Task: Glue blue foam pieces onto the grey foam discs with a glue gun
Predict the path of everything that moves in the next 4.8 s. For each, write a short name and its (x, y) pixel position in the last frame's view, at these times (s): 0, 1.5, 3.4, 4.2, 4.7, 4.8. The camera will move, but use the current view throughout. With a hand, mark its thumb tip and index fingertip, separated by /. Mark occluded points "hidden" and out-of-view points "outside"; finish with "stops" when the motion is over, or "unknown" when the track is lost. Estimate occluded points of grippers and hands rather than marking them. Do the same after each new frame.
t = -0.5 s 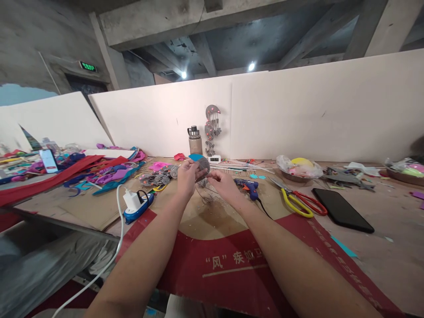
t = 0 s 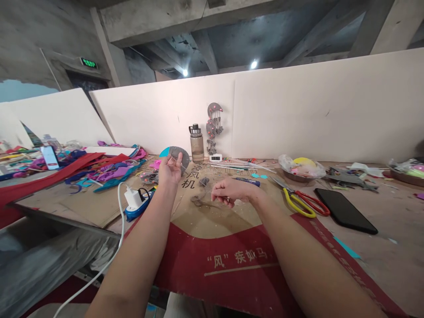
blue foam crescent partly wrapped in grey yarn: (176, 156) (216, 169) (193, 159) (202, 165) (204, 162) (204, 162)
blue glue gun: (252, 184) (252, 184) (246, 183) (224, 154) (225, 165) (225, 165)
loose grey yarn strand: (207, 203) (215, 199) (211, 202) stops
left hand: (172, 155)/(168, 159) (217, 167)/(211, 168) (193, 158)/(191, 160) (203, 162)/(200, 165) (205, 162)/(204, 164) (205, 162)/(204, 163)
right hand: (213, 198)/(215, 203) (224, 163)/(221, 166) (243, 183)/(246, 184) (221, 168)/(220, 164) (222, 175)/(221, 173) (221, 176)/(221, 174)

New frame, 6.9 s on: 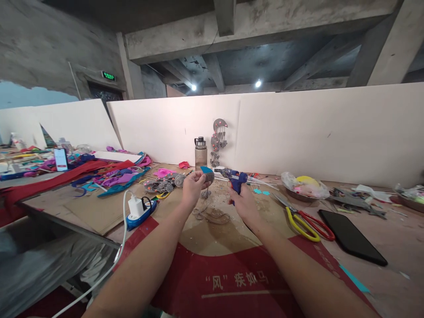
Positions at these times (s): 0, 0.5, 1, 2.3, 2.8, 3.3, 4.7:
blue foam crescent partly wrapped in grey yarn: (207, 175) (212, 177) (221, 181) (223, 185) (225, 185) stops
blue glue gun: (235, 178) (241, 195) (258, 200) stops
loose grey yarn strand: (213, 216) (213, 216) (218, 216) (221, 216) (221, 216) (220, 216) (225, 218)
left hand: (208, 174)/(206, 176) (214, 179)/(213, 177) (222, 183)/(220, 183) (224, 183)/(219, 186) (226, 184)/(222, 187) (224, 183)/(219, 187) (230, 197)/(225, 190)
right hand: (229, 187)/(230, 185) (242, 186)/(250, 187) (230, 183)/(230, 187) (231, 183)/(230, 186) (232, 183)/(233, 185) (230, 184)/(231, 186) (233, 187)/(231, 190)

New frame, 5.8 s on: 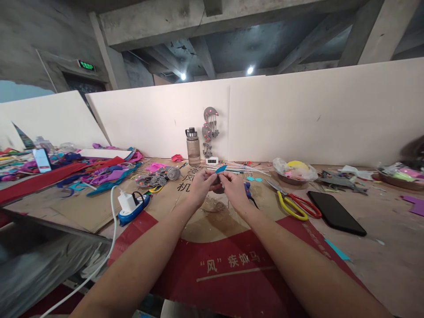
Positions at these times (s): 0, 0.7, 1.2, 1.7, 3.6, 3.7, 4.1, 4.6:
blue foam crescent partly wrapped in grey yarn: (218, 177) (196, 166) (200, 167) (199, 168) (201, 166) (203, 165) (214, 170) (214, 173)
blue glue gun: (248, 188) (236, 185) (240, 169) (220, 164) (232, 184) (229, 185) (245, 187) (245, 187)
left hand: (219, 174)/(215, 176) (193, 162)/(190, 165) (198, 163)/(196, 166) (199, 163)/(196, 165) (202, 164)/(200, 165) (204, 165)/(203, 166) (210, 171)/(210, 171) (213, 169)/(210, 172)
right hand: (220, 175)/(216, 177) (237, 177)/(241, 178) (238, 176)/(238, 177) (220, 176)/(218, 170) (235, 183)/(241, 183) (231, 177)/(236, 178) (213, 173)/(217, 172) (217, 172)/(217, 175)

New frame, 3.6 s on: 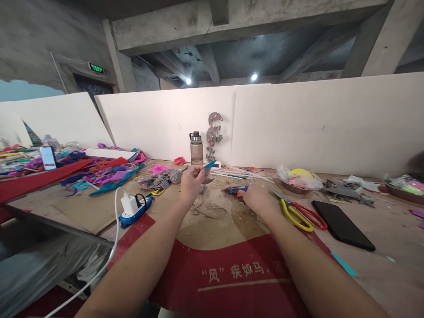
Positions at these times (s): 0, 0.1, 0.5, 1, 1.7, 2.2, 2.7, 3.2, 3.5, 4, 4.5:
blue foam crescent partly wrapped in grey yarn: (205, 170) (208, 170) (218, 175) (219, 179) (218, 179) (219, 179) (221, 178) (218, 180) stops
blue glue gun: (236, 191) (233, 191) (248, 195) stops
left hand: (207, 169)/(204, 170) (208, 170)/(207, 171) (214, 176)/(214, 176) (218, 175)/(215, 177) (217, 173)/(213, 177) (217, 174)/(213, 177) (218, 176)/(216, 177) (216, 177)/(211, 178) stops
right hand: (238, 190)/(245, 190) (235, 183)/(240, 184) (217, 178)/(221, 177) (221, 178)/(221, 181) (225, 177)/(225, 180) (227, 177)/(225, 181) (226, 176)/(226, 181) (223, 178)/(223, 180) stops

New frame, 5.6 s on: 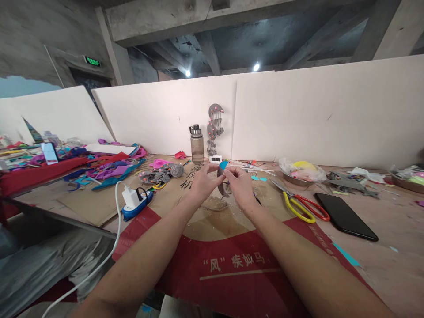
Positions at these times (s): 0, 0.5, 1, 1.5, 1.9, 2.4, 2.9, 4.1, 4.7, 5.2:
blue foam crescent partly wrapped in grey yarn: (223, 174) (212, 170) (192, 159) (202, 169) (189, 157) (187, 157) (199, 160) (218, 175) stops
loose grey yarn strand: (216, 204) (215, 202) (213, 194) (223, 166) (225, 166) (227, 166) hidden (221, 196) stops
left hand: (225, 176)/(220, 170) (216, 167)/(213, 170) (195, 156)/(189, 163) (204, 170)/(208, 170) (195, 158)/(192, 160) (189, 154)/(185, 157) (200, 160)/(198, 163) (220, 175)/(218, 175) (219, 173)/(218, 174) (221, 176)/(218, 177)
right hand: (225, 171)/(225, 174) (220, 175)/(216, 173) (215, 183)/(210, 189) (230, 164)/(226, 169) (222, 178)/(220, 178) (242, 169)/(240, 172) unknown

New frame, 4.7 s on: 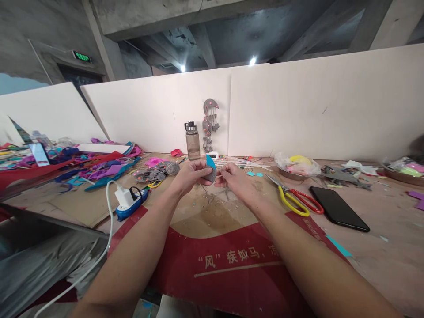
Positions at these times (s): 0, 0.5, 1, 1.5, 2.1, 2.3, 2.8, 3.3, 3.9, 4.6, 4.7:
loose grey yarn strand: (216, 193) (218, 193) (220, 194) (221, 194) (221, 193) (223, 193) (225, 193) (224, 192) (218, 193) stops

